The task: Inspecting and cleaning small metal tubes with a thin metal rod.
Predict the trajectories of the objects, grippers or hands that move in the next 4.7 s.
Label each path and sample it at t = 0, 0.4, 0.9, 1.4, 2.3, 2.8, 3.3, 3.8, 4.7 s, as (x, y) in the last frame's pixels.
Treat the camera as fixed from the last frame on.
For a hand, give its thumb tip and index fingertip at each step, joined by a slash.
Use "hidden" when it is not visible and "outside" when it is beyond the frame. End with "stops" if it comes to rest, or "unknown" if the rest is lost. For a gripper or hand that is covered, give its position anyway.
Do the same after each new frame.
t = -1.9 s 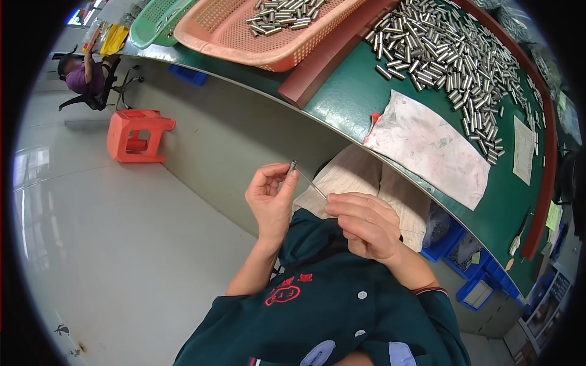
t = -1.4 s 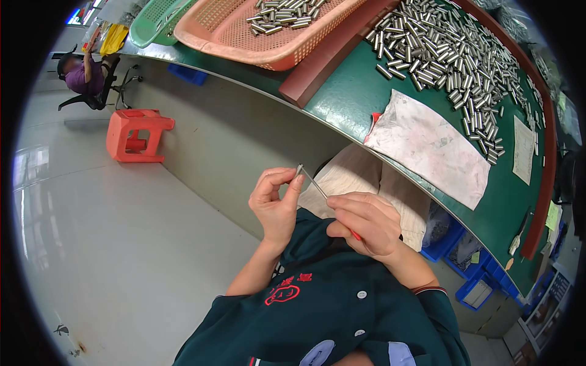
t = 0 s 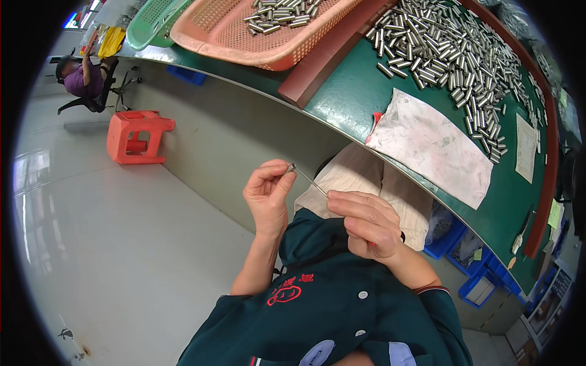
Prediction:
thin metal rod with red handle: (327, 197) (325, 198) (336, 206) (327, 199) (343, 210) (466, 170) (462, 172) (457, 167) (458, 165)
small silver metal tube: (289, 169) (290, 169) (290, 170) (293, 172) (295, 166) (394, 152) (384, 150) (304, 161) (307, 158)
left hand: (291, 177)/(281, 170) (291, 176)/(284, 171) (281, 173)/(284, 167) (284, 176)/(288, 170) (278, 165)/(286, 161) (397, 149)/(392, 133) (391, 148)/(388, 140) (291, 145)/(302, 169) (296, 148)/(304, 169)
right hand: (345, 219)/(348, 217) (330, 228)/(338, 218) (341, 245)/(356, 227) (332, 230)/(341, 213) (344, 243)/(360, 231) (485, 201)/(487, 188) (481, 199)/(484, 187) (492, 198)/(490, 181) (494, 194)/(489, 176)

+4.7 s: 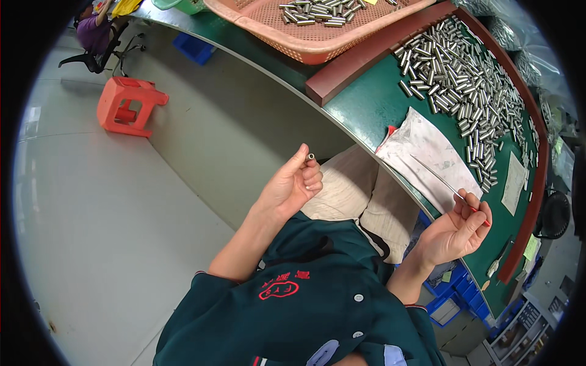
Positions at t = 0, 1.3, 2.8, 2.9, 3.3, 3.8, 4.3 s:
thin metal rod with red handle: (453, 189) (354, 190) (344, 197) (343, 197) (361, 205) (352, 203) (384, 205)
small silver metal tube: (309, 157) (302, 171) (298, 176) (298, 176) (291, 171) (301, 176) (304, 174)
left hand: (300, 145)/(305, 167) (291, 156)/(295, 178) (294, 162)/(287, 187) (294, 162)/(288, 187) (285, 156)/(287, 177) (290, 159)/(292, 180) (295, 163)/(294, 182)
right hand: (482, 220)/(480, 203) (384, 213)/(386, 202) (367, 211)/(366, 202) (365, 210)/(365, 202) (388, 236)/(392, 222) (382, 227)/(382, 213) (413, 234)/(419, 220)

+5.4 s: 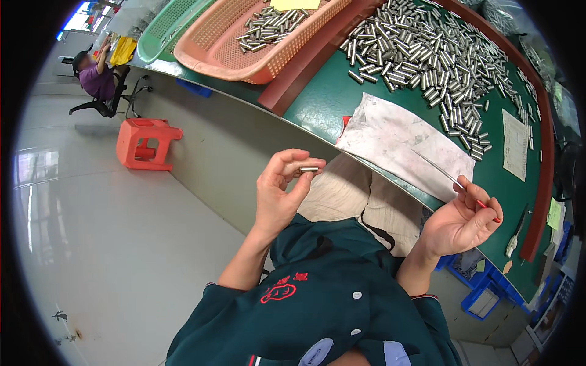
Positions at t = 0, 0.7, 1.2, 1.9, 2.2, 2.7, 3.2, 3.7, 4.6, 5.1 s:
thin metal rod with red handle: (454, 181) (454, 189) (451, 192) (447, 192) (450, 190) (313, 189) (303, 187) (303, 186) (305, 190) (302, 191)
small silver metal tube: (309, 169) (331, 128) hidden hidden hidden hidden hidden hidden hidden hidden
small silver metal tube: hidden hidden hidden hidden (355, 123) (283, 168) (284, 171) (288, 171) (279, 169) (282, 171)
left hand: (308, 173)/(307, 156) (331, 136)/(328, 128) (259, 29)/(248, 28) (426, 99)/(436, 93) (352, 119)/(361, 111) (276, 170)/(275, 166) (278, 172)/(278, 169) (286, 176)/(283, 171) (268, 169)/(274, 167) (272, 173)/(277, 170)
right hand: (493, 218)/(491, 198) (489, 217)/(487, 200) (481, 214)/(480, 201) (473, 210)/(472, 202) (476, 216)/(476, 204) (327, 208)/(327, 205) (317, 203)/(316, 202) (302, 209)/(304, 194) (310, 210)/(316, 201) (304, 212)/(309, 200)

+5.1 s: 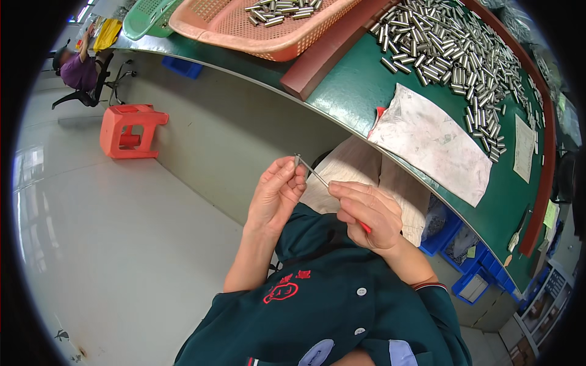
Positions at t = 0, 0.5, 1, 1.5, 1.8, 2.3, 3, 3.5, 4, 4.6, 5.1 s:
thin metal rod with red handle: (331, 189) (336, 188) (336, 188) (330, 194) (332, 196) (336, 199) (337, 204) (345, 191) (352, 174) (352, 178) (355, 186)
small silver metal tube: (296, 162) (290, 161) (293, 162) (297, 165) (295, 165) (291, 166) (297, 170) (283, 163) (291, 168) stops
left hand: (284, 164)/(290, 160) (281, 162)/(285, 156) (282, 162)/(290, 159) (287, 165)/(293, 162) (282, 164)/(289, 159) (285, 169)/(284, 161) (290, 175)/(290, 168) (276, 167)/(276, 159) (285, 172)/(284, 164) stops
right hand: (331, 211)/(343, 201) (347, 202)/(356, 202) (347, 202)/(354, 202) (331, 218)/(343, 205) (340, 221)/(345, 215) (344, 224)/(354, 216) (340, 222)/(349, 209) (357, 210)/(369, 206) (380, 178)/(379, 172) (387, 181)/(386, 177) (385, 210)/(385, 199)

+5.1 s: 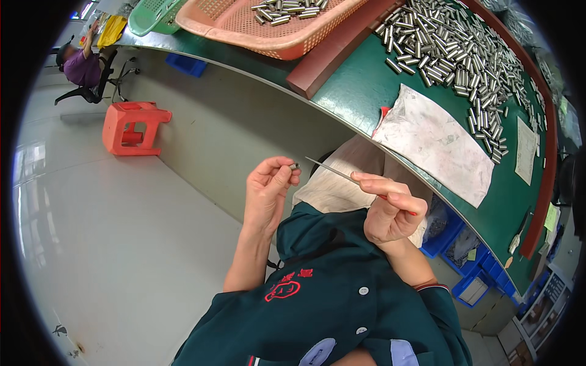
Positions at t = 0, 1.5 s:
thin metal rod with red handle: (359, 184) (482, 173)
left hand: (285, 169)/(288, 162) (407, 132)/(401, 126)
right hand: (389, 209)/(389, 197) (505, 203)/(505, 190)

